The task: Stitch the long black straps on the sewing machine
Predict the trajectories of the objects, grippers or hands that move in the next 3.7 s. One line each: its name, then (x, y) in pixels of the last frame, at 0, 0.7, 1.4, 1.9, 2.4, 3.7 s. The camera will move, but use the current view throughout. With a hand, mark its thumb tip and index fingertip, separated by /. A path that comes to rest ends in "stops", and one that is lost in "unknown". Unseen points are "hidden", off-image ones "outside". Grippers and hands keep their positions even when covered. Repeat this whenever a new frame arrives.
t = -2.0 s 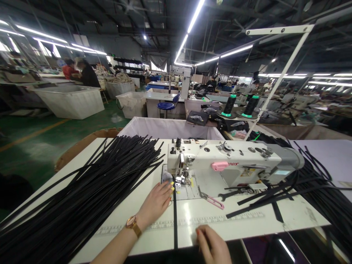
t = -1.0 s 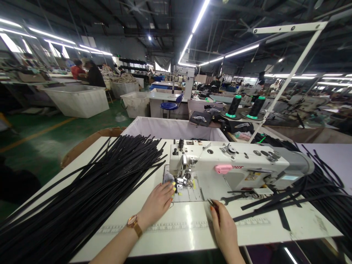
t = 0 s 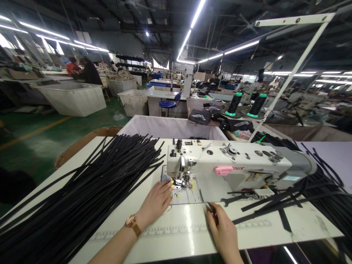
pink-handled thread snips: (211, 210) (239, 218) (260, 215) (229, 229) (184, 249) (181, 219)
long black strap: (268, 200) (268, 200) (289, 212) (243, 219) (175, 228) (171, 209)
right hand: (210, 212)/(209, 207) (236, 215)/(235, 210) (270, 222)/(257, 213) unknown

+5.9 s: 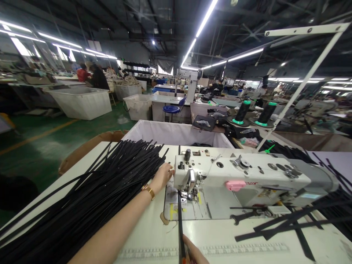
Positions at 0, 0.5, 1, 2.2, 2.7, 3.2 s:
long black strap: (179, 151) (167, 163) (138, 192) (132, 211) (132, 210) (138, 200)
long black strap: hidden hidden (180, 224) (182, 256) stops

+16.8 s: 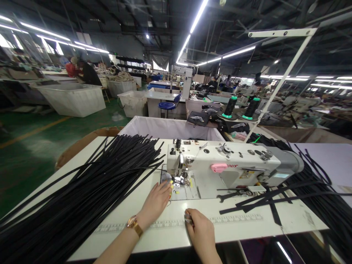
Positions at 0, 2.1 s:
left hand: (168, 196)/(174, 189) (168, 179)/(167, 179)

